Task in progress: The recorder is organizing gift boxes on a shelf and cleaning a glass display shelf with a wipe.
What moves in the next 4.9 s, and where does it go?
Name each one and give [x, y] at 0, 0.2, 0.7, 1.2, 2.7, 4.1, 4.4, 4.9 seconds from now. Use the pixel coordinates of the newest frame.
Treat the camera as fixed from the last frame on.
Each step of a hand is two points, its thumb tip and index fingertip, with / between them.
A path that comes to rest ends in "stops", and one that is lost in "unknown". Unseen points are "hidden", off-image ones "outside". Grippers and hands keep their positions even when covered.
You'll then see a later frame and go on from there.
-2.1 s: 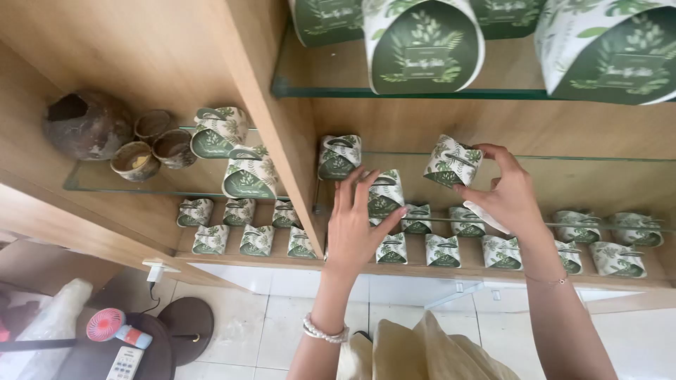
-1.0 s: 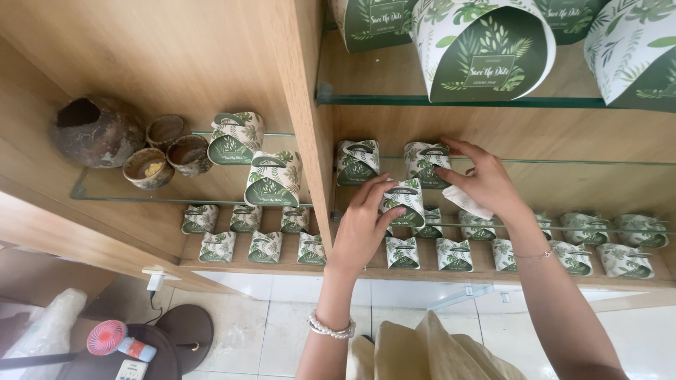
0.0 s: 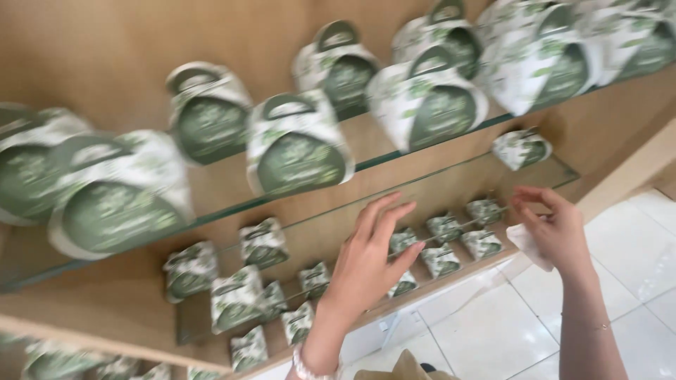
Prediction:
small green leaf-print gift box: [522, 149] [522, 149] [563, 154] [527, 183] [355, 255] [363, 255] stops
left hand: [419, 245]/[408, 205] [485, 216]/[474, 174] [527, 184]/[512, 141] [491, 211]/[474, 163] [359, 333]/[328, 297] [188, 349]/[123, 349] [196, 374]/[107, 374] [170, 347]/[96, 305]
right hand: [520, 204]/[518, 190] [542, 210]/[548, 189] [555, 178]/[557, 150] [528, 203]/[512, 157] [398, 254]/[368, 210] unknown

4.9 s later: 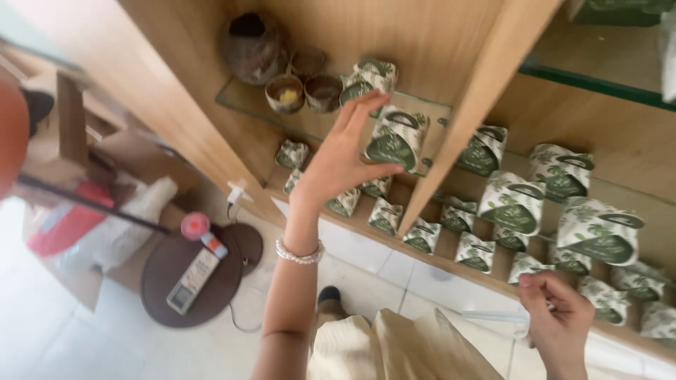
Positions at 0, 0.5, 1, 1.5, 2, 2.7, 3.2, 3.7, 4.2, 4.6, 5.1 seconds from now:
small green leaf-print gift box: [599, 231] [599, 231] [599, 231] [599, 231] [599, 231] [599, 231] [631, 265] [628, 263] [590, 248] stops
small green leaf-print gift box: [397, 138] [397, 150] [389, 137] [489, 249] outside outside outside [671, 224] [638, 212] stops
small green leaf-print gift box: [370, 81] [370, 81] [370, 81] [370, 81] [370, 81] [370, 81] [370, 81] [370, 81] [370, 81] [380, 102] [393, 108]
left hand: [401, 170]/[390, 94] [383, 177]/[401, 111] [376, 165]/[382, 115] [470, 266]/[499, 211] [593, 317]/[630, 246] [486, 286]/[492, 253] [600, 278]/[633, 239] [600, 275]/[638, 237] [426, 154]/[420, 120] [380, 120]/[379, 70] [371, 137]/[389, 81]
right hand: [524, 283]/[522, 285] [412, 265]/[414, 279] [416, 236]/[423, 226] [482, 308]/[544, 242] outside outside outside [664, 243]/outside outside [503, 244]/[509, 234] [444, 248]/[451, 235]

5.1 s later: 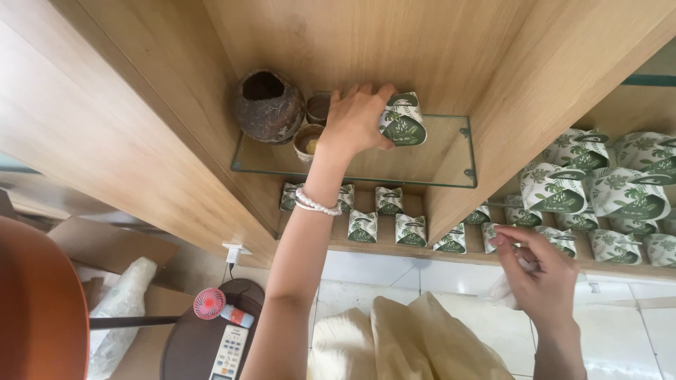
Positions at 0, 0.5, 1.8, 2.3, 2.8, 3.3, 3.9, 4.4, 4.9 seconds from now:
small green leaf-print gift box: [646, 154] [646, 154] [646, 154] [646, 154] [646, 154] [657, 171] outside outside [628, 166]
small green leaf-print gift box: [401, 119] [405, 122] outside outside outside outside outside outside outside
left hand: [385, 152]/[390, 94] [384, 153]/[391, 94] outside [637, 238]/outside [662, 238]/[662, 171] [637, 184]/[675, 152] [623, 236]/[648, 176] [674, 224]/[673, 157] [607, 176]/[618, 145]
right hand: [500, 241]/[502, 227] [466, 255]/[467, 240] outside outside outside outside outside stops

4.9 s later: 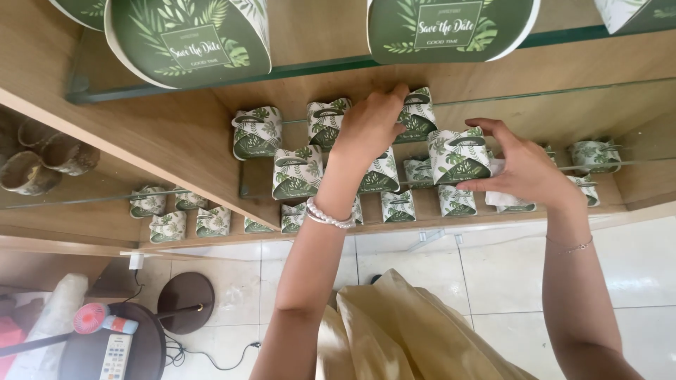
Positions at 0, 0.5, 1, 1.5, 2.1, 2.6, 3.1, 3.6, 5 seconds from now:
ceramic cup with yellow candle: [27, 173] [27, 173] [27, 173] [68, 194] [123, 174] [154, 155] [156, 146] stops
dark brown ceramic cup: [70, 155] [70, 155] [70, 155] [108, 170] [183, 156] [202, 151] [188, 151] [188, 143] [188, 143]
gray-brown ceramic cup: [35, 134] [35, 134] [35, 134] [35, 134] [35, 134] [35, 134] [35, 134] hidden outside
left hand: [401, 128]/[400, 93] [353, 151]/[331, 122] [59, 213]/[21, 201] [86, 211]/[39, 199] [137, 192]/[95, 182] [165, 174]/[129, 159] [117, 199]/[71, 158] [128, 157]/[110, 113] outside
right hand: [459, 192]/[470, 123] [519, 200]/[523, 158] [215, 252]/[197, 219] [113, 195]/[115, 142] [175, 176]/[187, 132] [184, 166]/[202, 137] [170, 177]/[178, 139] [238, 250]/[241, 237] [128, 200]/[130, 192]

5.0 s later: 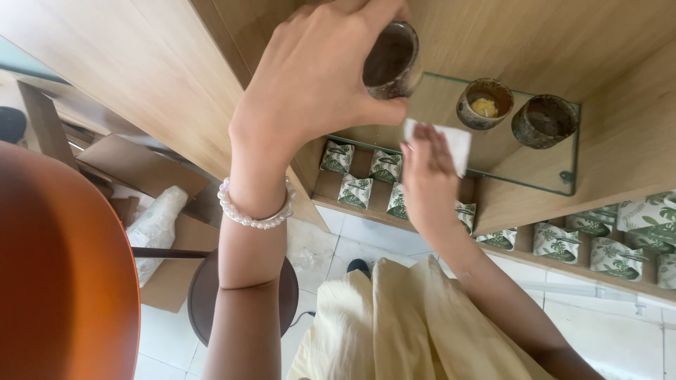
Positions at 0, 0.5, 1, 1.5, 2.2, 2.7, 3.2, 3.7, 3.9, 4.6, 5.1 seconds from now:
ceramic cup with yellow candle: [485, 104] [485, 104] [485, 104] [485, 104] [485, 104] [485, 104] [477, 98] [464, 42] [449, 63] [477, 87] [478, 99]
gray-brown ceramic cup: [390, 60] [364, 45] [371, 53] [432, 71] [429, 88] [417, 83] [403, 79] stops
left hand: [390, 102]/[394, 19] [370, 91]/[371, 7] [372, 95]/[368, 18] [414, 106]/[442, 26] [407, 116]/[432, 57] [452, 123]/[498, 34] [467, 130]/[485, 75] [470, 79]/[477, 12] [458, 96]/[465, 23] [474, 113]/[490, 58] [470, 122]/[483, 78]
right hand: [403, 145]/[414, 138] [359, 174]/[361, 168] [374, 123]/[376, 112] [397, 187]/[396, 165] [430, 161]/[441, 146] [461, 176]/[448, 151] [454, 173]/[446, 149] [414, 137]/[430, 103] [433, 123]/[438, 93] [467, 165]/[456, 137] [471, 179]/[470, 161]

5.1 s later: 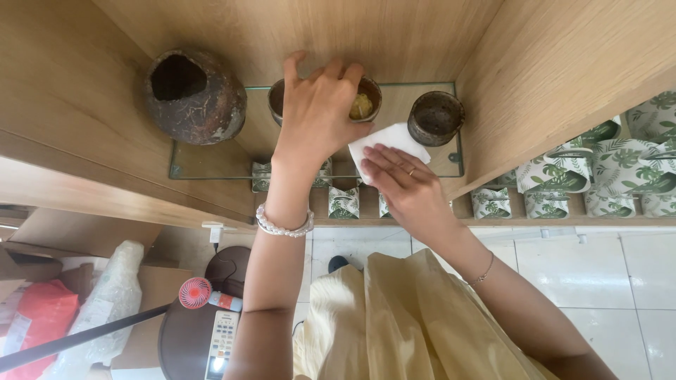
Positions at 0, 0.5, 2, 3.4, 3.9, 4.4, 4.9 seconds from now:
ceramic cup with yellow candle: [361, 101] hidden [344, 98] stops
dark brown ceramic cup: [435, 118] [435, 118] [444, 99] [392, 105] stops
round dark ceramic vase: [195, 97] [195, 97] [195, 97] [181, 93] [186, 96] [118, 135] [88, 166]
left hand: [362, 124]/[355, 82] [415, 134]/[395, 64] [432, 127]/[435, 68] [247, 109]/[124, 100] [239, 104]/[130, 91] [160, 173]/[67, 126] [153, 203]/[30, 155]
right hand: [377, 179]/[367, 164] [415, 220]/[409, 202] [489, 267]/[445, 231] [391, 232]/[352, 217] [393, 228]/[361, 214] [256, 171]/[238, 147] [192, 143]/[185, 123]

